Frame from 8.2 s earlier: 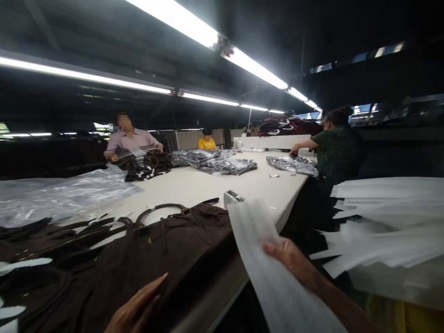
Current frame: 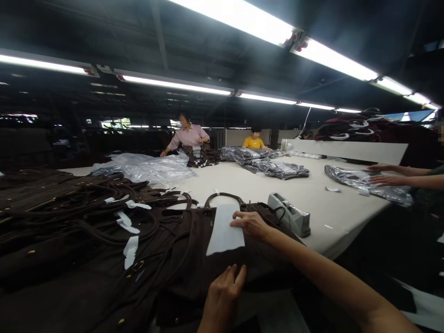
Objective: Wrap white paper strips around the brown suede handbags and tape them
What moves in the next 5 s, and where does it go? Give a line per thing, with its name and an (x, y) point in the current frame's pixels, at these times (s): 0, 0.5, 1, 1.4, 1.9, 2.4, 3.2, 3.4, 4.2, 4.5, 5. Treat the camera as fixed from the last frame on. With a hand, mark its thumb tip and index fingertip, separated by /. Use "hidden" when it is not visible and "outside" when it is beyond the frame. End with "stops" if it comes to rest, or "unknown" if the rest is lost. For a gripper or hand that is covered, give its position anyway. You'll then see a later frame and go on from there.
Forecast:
white paper strip: (226, 231) (237, 228) (246, 237) (232, 279) (253, 217) (241, 233) (245, 255) (247, 252) (239, 248) (243, 250) (241, 245)
brown suede handbag: (232, 252) (232, 252) (232, 252) (238, 230) (240, 235) (233, 249) stops
left hand: (227, 283)/(243, 267) (229, 278)/(255, 252) (228, 278)/(246, 260) (235, 225)/(245, 213) (246, 238)/(260, 225) (228, 265)/(246, 253) (229, 273)/(247, 259) (234, 277)/(249, 261) unknown
right hand: (240, 225)/(231, 227) (251, 248)/(242, 241) (282, 271)/(268, 259) (256, 316)/(258, 275) unknown

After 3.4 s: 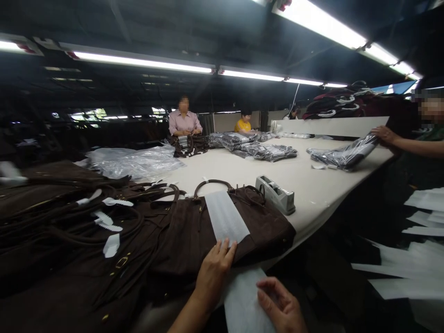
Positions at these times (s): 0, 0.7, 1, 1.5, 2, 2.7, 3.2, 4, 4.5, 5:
white paper strip: (232, 236) (222, 234) (229, 234) (228, 230) (226, 231) (225, 235) (226, 234) (229, 231) (229, 235) (227, 234)
right hand: (262, 288)/(259, 280) (231, 236)/(240, 243) (237, 229)/(242, 238) (234, 222)/(238, 230) (229, 215)/(229, 223) (230, 221)/(233, 233) (230, 220)/(232, 227) (231, 221)/(238, 225) stops

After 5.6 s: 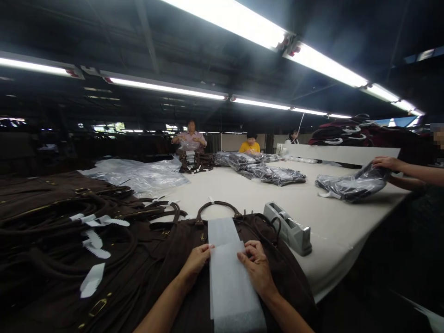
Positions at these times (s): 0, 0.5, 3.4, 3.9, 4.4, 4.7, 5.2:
white paper strip: (230, 274) (227, 274) (229, 250) (231, 252) (231, 255) (231, 262) (233, 256)
left hand: (220, 247)/(219, 254) (225, 261)/(224, 257) unknown
right hand: (240, 254)/(243, 260) (232, 247)/(239, 255) (230, 244)/(236, 245) (231, 245)/(237, 247) (232, 247)/(239, 250) (233, 248)/(239, 250) (234, 252)/(239, 254)

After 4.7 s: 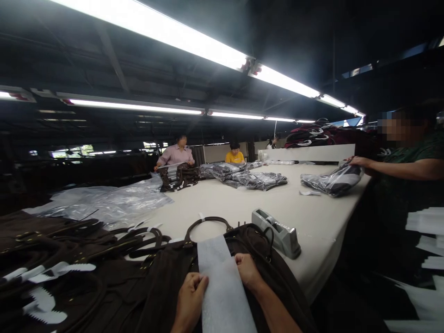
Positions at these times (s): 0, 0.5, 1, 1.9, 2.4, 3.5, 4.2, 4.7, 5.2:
piece of clear tape: hidden hidden hidden hidden hidden hidden hidden (287, 225) (296, 226)
left hand: (209, 275)/(209, 286) (207, 274)/(210, 276) (205, 282)/(209, 287) (203, 283)/(208, 282) unknown
right hand: (225, 267)/(231, 268) (226, 272)/(232, 273) (233, 270)/(236, 273) (226, 273)/(233, 276) (228, 271)/(236, 275) (244, 258)/(243, 259) (285, 222)/(287, 229) (283, 223)/(286, 228) (293, 220)/(296, 226)

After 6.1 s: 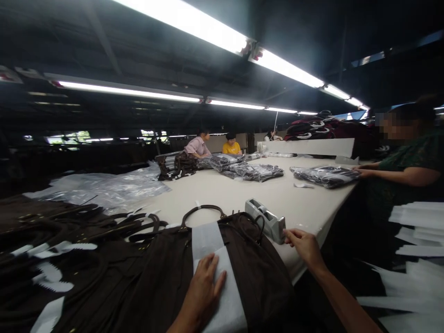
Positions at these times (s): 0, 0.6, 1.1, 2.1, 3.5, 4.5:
piece of clear tape: (284, 232) (216, 253) (217, 255) (216, 248) stops
piece of clear tape: hidden hidden hidden hidden (283, 219) (232, 245)
right hand: (283, 229)/(283, 237) (214, 246)/(215, 250) (214, 246)/(220, 248) (231, 257)/(238, 259) (285, 218)/(288, 223) (231, 244)/(235, 249)

